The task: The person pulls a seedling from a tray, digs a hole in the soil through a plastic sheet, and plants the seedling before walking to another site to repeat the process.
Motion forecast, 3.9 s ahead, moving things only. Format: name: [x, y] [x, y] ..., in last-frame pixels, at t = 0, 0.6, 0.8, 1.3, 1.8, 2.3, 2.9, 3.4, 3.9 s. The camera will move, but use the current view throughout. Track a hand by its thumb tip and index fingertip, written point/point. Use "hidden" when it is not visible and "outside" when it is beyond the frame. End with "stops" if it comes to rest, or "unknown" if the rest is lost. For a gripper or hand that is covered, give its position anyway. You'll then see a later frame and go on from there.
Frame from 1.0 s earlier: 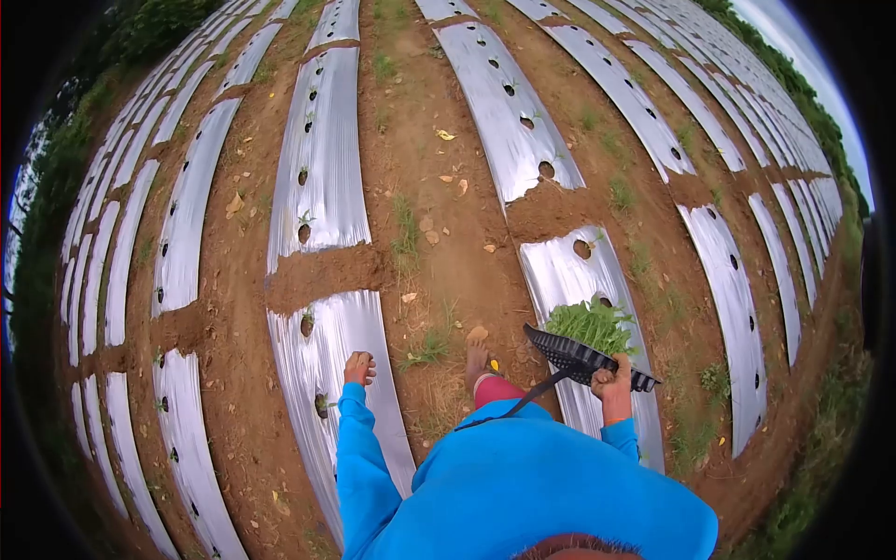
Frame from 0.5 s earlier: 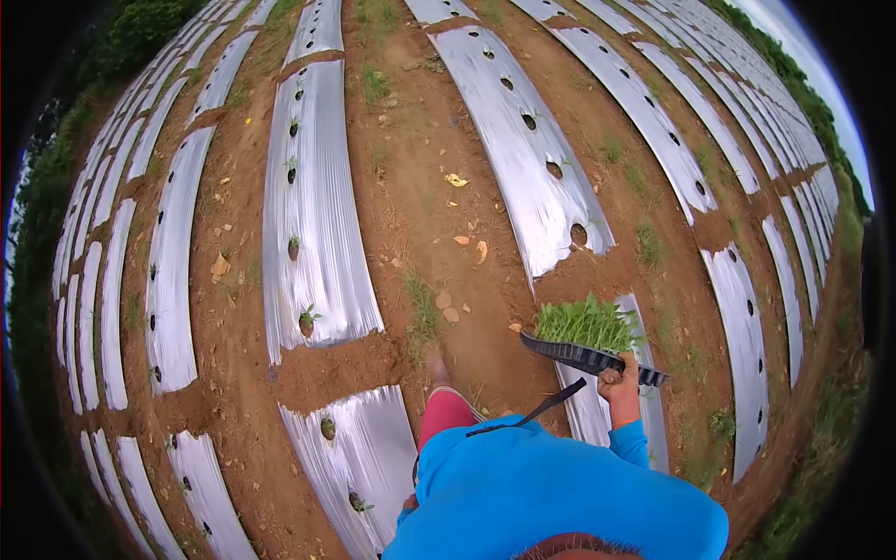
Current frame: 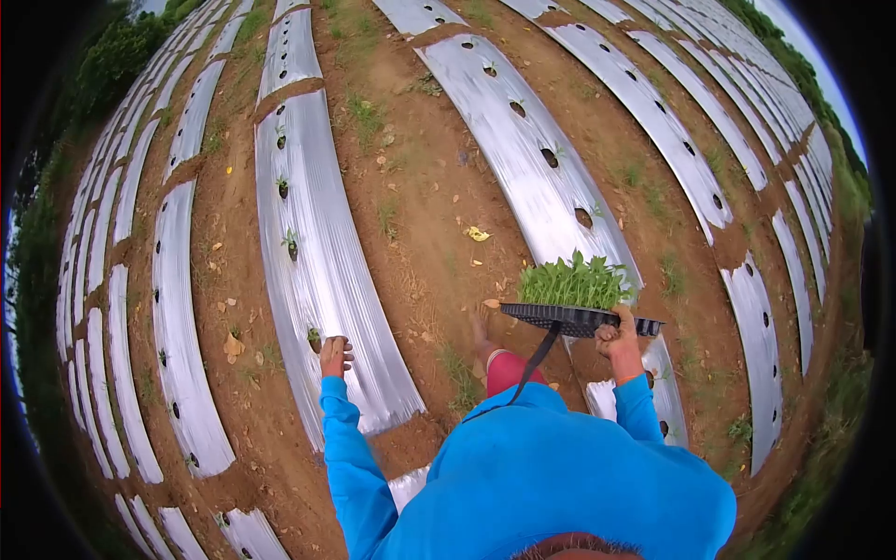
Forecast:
black seedling tray: [578, 314] [479, 130] [450, 100] [404, 44] [386, 18] outside outside outside outside
left hand: [339, 340]/[345, 341] [369, 310]/[373, 320] [337, 246]/[341, 256] [288, 83]/[290, 89] [303, 96]/[304, 104] [298, 47]/[300, 52] [304, 34]/[307, 39] [317, 29]/[319, 31] [344, 26]/[346, 28]
right hand: [615, 306]/[621, 326] [495, 124]/[500, 131] [468, 90]/[471, 96] [417, 38]/[420, 42] [392, 15]/[394, 18] outside outside outside outside

